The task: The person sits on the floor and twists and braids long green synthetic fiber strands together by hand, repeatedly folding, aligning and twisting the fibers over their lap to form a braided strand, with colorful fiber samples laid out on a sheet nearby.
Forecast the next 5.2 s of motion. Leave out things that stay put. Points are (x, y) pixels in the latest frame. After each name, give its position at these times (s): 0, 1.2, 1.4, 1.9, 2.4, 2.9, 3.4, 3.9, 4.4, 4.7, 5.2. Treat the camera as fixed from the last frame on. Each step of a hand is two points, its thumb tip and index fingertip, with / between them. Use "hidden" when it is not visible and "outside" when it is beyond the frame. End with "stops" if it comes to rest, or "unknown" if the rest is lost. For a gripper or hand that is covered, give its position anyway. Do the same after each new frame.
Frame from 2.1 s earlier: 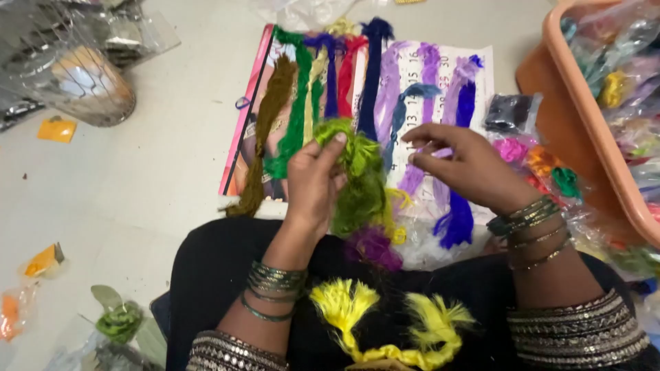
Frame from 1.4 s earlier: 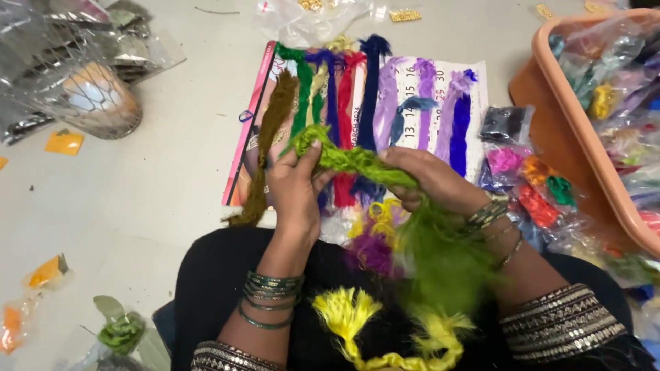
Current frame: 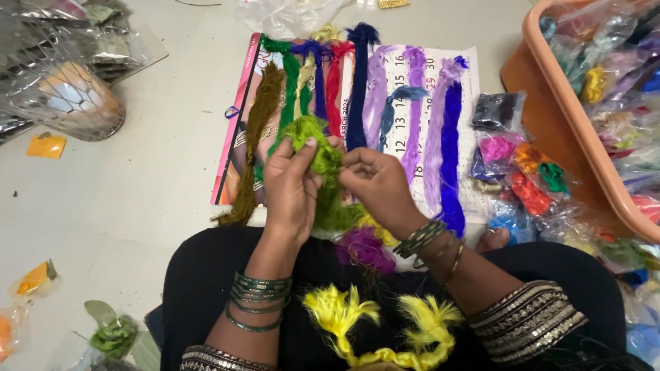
lime green fiber bundle: (322, 160) (329, 157) (323, 158) (324, 149) (329, 149) (339, 155) (355, 171) (351, 165) (368, 165) (369, 169) (374, 167)
left hand: (312, 141)/(318, 134) (321, 153)/(301, 129) (319, 152)/(306, 127) (319, 153)/(289, 129) (328, 160)/(299, 136) (325, 157)/(316, 135) (330, 153)/(320, 139) (323, 174)/(316, 155) (330, 164)/(322, 120) (348, 178)/(355, 170) (352, 172)/(360, 162)
right hand: (340, 174)/(337, 170) (358, 166)/(350, 160) (354, 166)/(345, 164) (351, 161)/(355, 152) (349, 161)/(350, 153) (368, 151)/(361, 160) (363, 143)/(344, 160) (377, 175)/(372, 182) (381, 148)/(373, 181) (394, 145)/(410, 177) (394, 147)/(389, 160)

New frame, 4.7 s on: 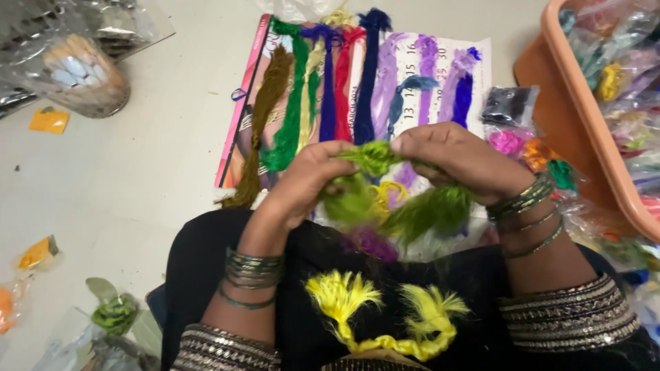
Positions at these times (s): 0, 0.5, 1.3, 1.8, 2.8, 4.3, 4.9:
lime green fiber bundle: (375, 158) (381, 156) (351, 168) (365, 158) (367, 158) (387, 143) (365, 140)
left hand: (353, 166)/(361, 159) (358, 159)/(367, 150) (358, 156)/(365, 150) (359, 161)/(377, 152) (375, 168)/(380, 148) (359, 207)/(369, 193) (352, 147)/(365, 142)
right hand: (403, 133)/(417, 167) (402, 135)/(396, 149) (374, 161)/(362, 142) (379, 144)/(366, 145) (379, 146)/(364, 140) (400, 121)/(399, 127) (382, 147)/(373, 142)

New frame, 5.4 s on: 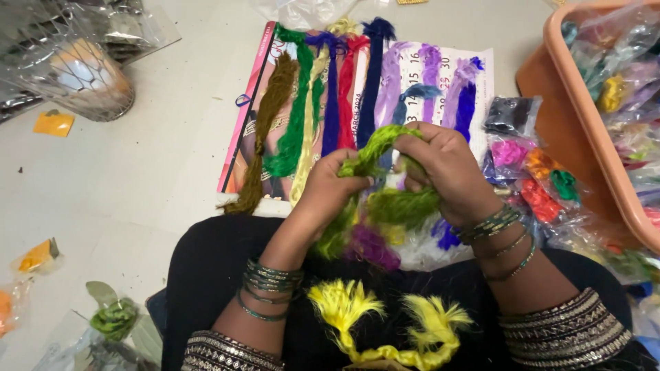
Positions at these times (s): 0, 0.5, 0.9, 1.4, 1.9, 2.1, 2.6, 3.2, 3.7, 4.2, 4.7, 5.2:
lime green fiber bundle: (379, 144) (383, 151) (383, 147) (374, 144) (376, 143) (355, 169) (354, 166) (344, 168) (332, 174) (346, 196) (367, 149) (349, 156)
left hand: (370, 180)/(371, 162) (383, 172)/(386, 151) (353, 160)/(359, 157) (358, 158)/(366, 151) (347, 152)/(364, 154) (342, 146)/(364, 145) (346, 144)/(362, 137) (343, 148)/(356, 132) (326, 143)/(340, 121) (361, 168)/(373, 191) (335, 158)/(347, 155) (273, 174)/(265, 198)
right hand: (404, 139)/(392, 143) (394, 153)/(384, 150) (399, 157)/(392, 148) (388, 154)/(379, 158) (407, 149)/(403, 142) (396, 167)/(389, 140) (377, 146)/(365, 152) (364, 157)/(359, 157) (357, 186)/(350, 189) (367, 186)/(343, 149) (387, 161)/(371, 153) (406, 147)/(395, 141)

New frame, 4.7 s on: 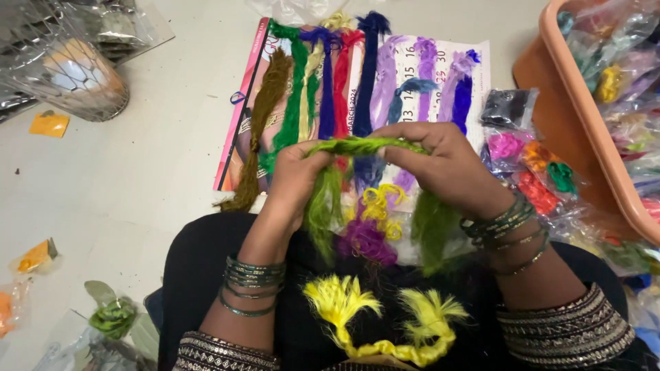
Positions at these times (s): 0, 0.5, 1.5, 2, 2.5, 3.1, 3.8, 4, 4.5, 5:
lime green fiber bundle: (363, 146) (344, 153) (267, 256) (270, 247) (238, 262) (252, 257) (285, 236) (319, 195) (380, 141) (402, 166)
left hand: (330, 156)/(343, 152) (267, 173)/(260, 197) (204, 249)/(214, 252) (170, 243)/(177, 234) (156, 255)/(160, 240) (163, 253)/(166, 226) (236, 214)/(224, 170) (274, 164)/(280, 151) (312, 119)/(324, 123) (350, 147)/(358, 166)
right hand: (382, 157)/(367, 149) (402, 143)/(390, 138) (318, 282)/(313, 256) (411, 241)/(380, 217) (280, 277)/(273, 246) (374, 259)/(360, 250) (332, 237)/(316, 232) (363, 196)/(358, 183) (420, 140)/(416, 136) (417, 131)/(407, 144)

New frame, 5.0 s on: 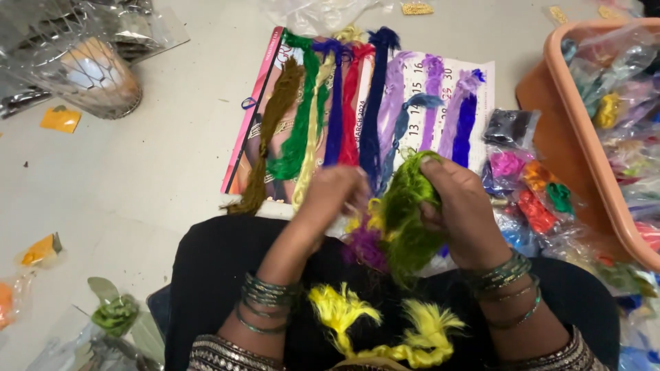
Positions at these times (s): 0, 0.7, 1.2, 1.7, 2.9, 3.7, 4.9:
lime green fiber bundle: (409, 196) (404, 203) (438, 212) (439, 225) (420, 219) (420, 231) (415, 204)
left hand: (357, 172)/(364, 189) (384, 183)/(396, 179) (369, 190)/(370, 166) (406, 235)/(426, 218) (399, 230)/(398, 231) (379, 211)/(396, 221) (381, 199)/(393, 183)
right hand: (426, 163)/(415, 175) (427, 195)/(417, 190) (472, 180)/(474, 216) (448, 194)/(439, 208) (450, 227)/(439, 202) (409, 292)/(406, 241) (433, 257)/(444, 246)

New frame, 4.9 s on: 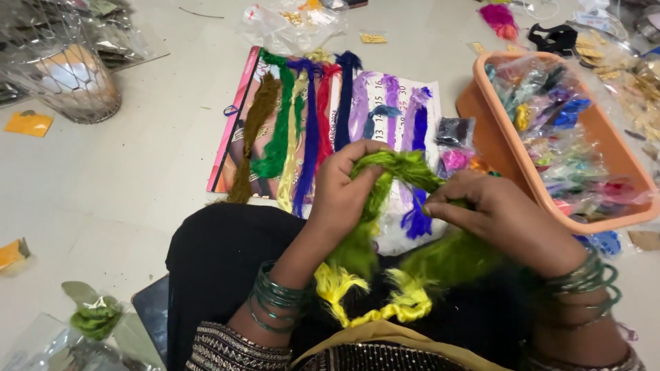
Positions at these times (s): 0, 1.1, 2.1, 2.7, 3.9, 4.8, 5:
lime green fiber bundle: (407, 170) (405, 171) (428, 192) (526, 247) (531, 254) (432, 215) (437, 184)
left hand: (379, 168)/(389, 153) (335, 166)/(344, 153) (403, 188)/(406, 197) (465, 225)/(478, 211) (535, 258)/(539, 287) (416, 234)/(406, 242) (411, 215)/(408, 220)
right hand: (425, 212)/(431, 207) (434, 179)/(420, 173) (478, 204)/(463, 201) (586, 276)/(557, 268) (579, 295)/(558, 286) (423, 250)/(413, 179) (461, 187)/(436, 177)

